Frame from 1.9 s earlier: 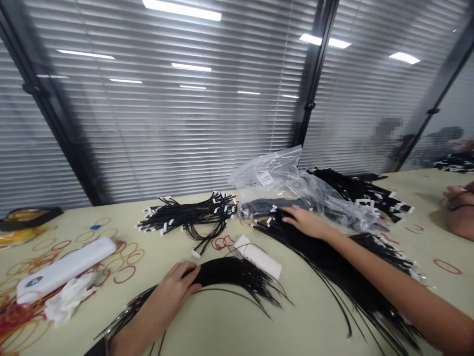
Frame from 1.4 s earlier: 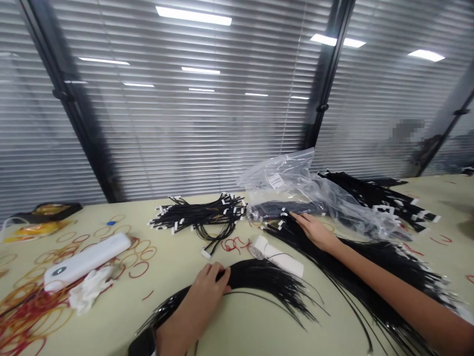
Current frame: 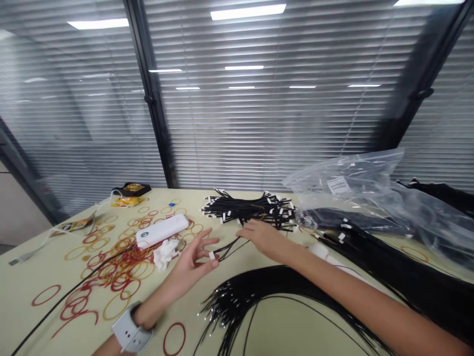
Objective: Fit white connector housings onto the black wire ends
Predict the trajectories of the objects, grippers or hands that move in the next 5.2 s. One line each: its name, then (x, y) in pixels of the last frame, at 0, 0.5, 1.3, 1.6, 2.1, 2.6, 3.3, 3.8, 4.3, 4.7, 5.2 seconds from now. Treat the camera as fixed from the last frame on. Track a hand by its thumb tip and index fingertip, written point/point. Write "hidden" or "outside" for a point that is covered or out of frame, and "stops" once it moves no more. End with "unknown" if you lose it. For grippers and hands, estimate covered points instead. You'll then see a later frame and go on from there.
black wire harness with white connector: (238, 240) (246, 235) (247, 233) (247, 237) (256, 240) (254, 237) (262, 238) (268, 250) (268, 251) (269, 252) (275, 252)
single black wire with metal tip: hidden hidden (294, 188) (256, 219) (232, 235) (236, 274) (220, 243) (222, 245) (221, 250) (218, 256) (222, 253)
left hand: (216, 258)/(213, 231) (209, 247)/(209, 243) (210, 250)/(208, 244) (219, 262)/(217, 253) (218, 260)/(215, 253) (219, 259)/(215, 251) (215, 266)/(217, 257) (213, 261)/(212, 259) (203, 261)/(206, 259) (200, 263)/(202, 265) (199, 267)/(201, 270)
right hand: (251, 231)/(238, 235) (288, 267)/(294, 269) (306, 183)/(307, 185) (263, 223)/(259, 220) (236, 262)/(230, 261) (252, 283)/(242, 285) (225, 241)/(220, 240) (225, 243)/(222, 247) (228, 249)/(226, 254) (224, 256)/(224, 262) (228, 252)/(229, 260)

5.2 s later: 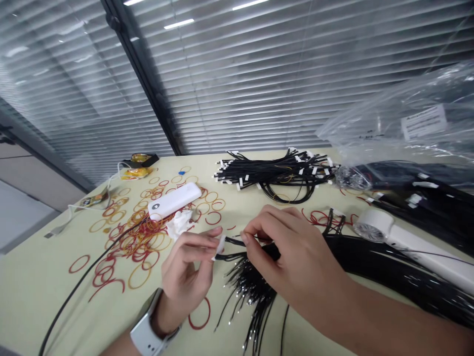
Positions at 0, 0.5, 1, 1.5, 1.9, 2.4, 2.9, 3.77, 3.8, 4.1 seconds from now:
black wire harness with white connector: (326, 231) (331, 238) (322, 232) (262, 217) (245, 248) (269, 262) (271, 263) (239, 283) stops
single black wire with metal tip: (241, 235) (234, 246) (237, 245) (240, 248) (247, 230) (235, 255) (235, 257) (235, 261) stops
left hand: (212, 249)/(214, 256) (211, 249)/(208, 255) (221, 238)/(215, 233) (218, 235)/(212, 230) (216, 248)/(215, 247) (209, 271)/(215, 282) (210, 272)/(216, 285) (209, 269)/(215, 283) stops
right hand: (250, 233)/(253, 244) (245, 242)/(246, 253) (254, 241)/(248, 248) (259, 246)/(249, 255) (262, 229)/(262, 241) (250, 252)/(254, 266) (249, 251)/(251, 266) (254, 261)/(248, 274) (254, 262)/(248, 274) (255, 272)/(245, 273)

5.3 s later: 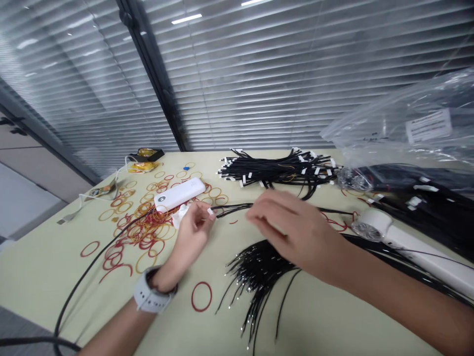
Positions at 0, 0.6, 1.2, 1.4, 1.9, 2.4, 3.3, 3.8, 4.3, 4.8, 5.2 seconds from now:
black wire harness with white connector: (246, 206) (285, 206) stops
left hand: (218, 215)/(213, 211) (226, 226)/(228, 215) (229, 232)/(231, 223) (233, 236)/(234, 226) (236, 236)/(236, 227) (236, 237)/(237, 230) (236, 233)/(235, 227) (238, 238)/(238, 230) stops
right hand: (258, 222)/(253, 225) (258, 233)/(253, 235) (250, 231)/(248, 236) (251, 230)/(250, 233) (251, 232)/(248, 237) (251, 232)/(247, 238) (255, 231)/(246, 230) (249, 232)/(247, 236) stops

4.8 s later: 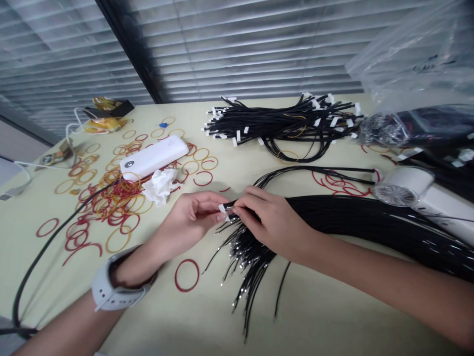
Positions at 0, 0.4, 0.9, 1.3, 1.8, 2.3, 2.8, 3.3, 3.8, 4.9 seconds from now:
right hand: (238, 209)/(238, 216) (236, 207)/(238, 213) (251, 201)/(242, 205) (244, 204)/(233, 209) (243, 206)/(236, 198) (241, 208)/(236, 200) (241, 209)/(238, 198) (241, 209)/(240, 196) (241, 206)/(242, 193) (242, 210)/(239, 196)

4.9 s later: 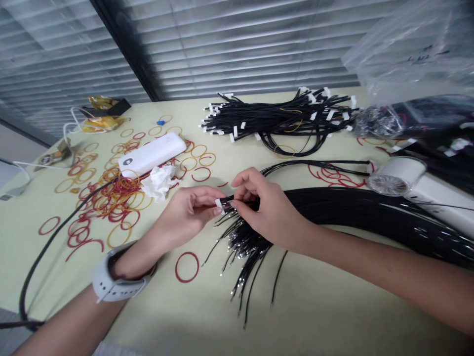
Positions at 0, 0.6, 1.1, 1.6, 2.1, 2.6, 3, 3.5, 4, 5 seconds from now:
single black wire with metal tip: hidden hidden hidden hidden hidden (246, 240) (245, 206) (242, 210) (242, 212) (241, 213)
left hand: (225, 210)/(227, 200) (229, 211)/(234, 202) (230, 206)/(231, 193) (228, 207)/(233, 196) (229, 207)/(234, 197) (224, 207)/(225, 195) (226, 209)/(226, 195) (230, 213)/(234, 207) (232, 215)/(235, 206) (234, 217)/(237, 209)
right hand: (239, 203)/(236, 189) (237, 203)/(228, 199) (242, 198)/(227, 190) (237, 200)/(229, 190) (236, 200)/(230, 197) (261, 236)/(260, 246) (255, 204)/(255, 210) (251, 210)/(250, 215) (251, 212)/(250, 218) (249, 213)/(250, 219)

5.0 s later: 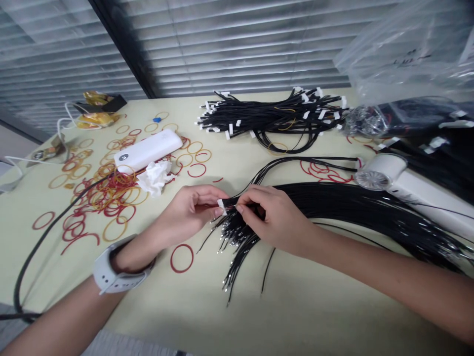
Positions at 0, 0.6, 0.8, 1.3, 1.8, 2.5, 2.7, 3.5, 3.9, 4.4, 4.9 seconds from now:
single black wire with metal tip: (234, 207) (234, 205) (241, 195) (234, 199) (234, 208) hidden hidden hidden hidden hidden hidden
left hand: (227, 211)/(231, 203) (233, 207)/(233, 196) (232, 204)/(233, 196) (231, 206)/(232, 198) (234, 212)/(237, 205) (225, 198)/(226, 188) (224, 197)/(225, 188) (227, 205)/(229, 195) (231, 208)/(234, 201) (224, 214)/(232, 201) (225, 203)/(227, 193)
right hand: (242, 206)/(243, 213) (240, 206)/(241, 211) (253, 195)/(245, 200) (250, 206)/(233, 197) (247, 210)/(234, 209) (253, 207)/(245, 213) (247, 211)/(237, 210) (245, 205)/(245, 209) (242, 206)/(244, 211) (250, 211)/(244, 212) (249, 216)/(252, 223)

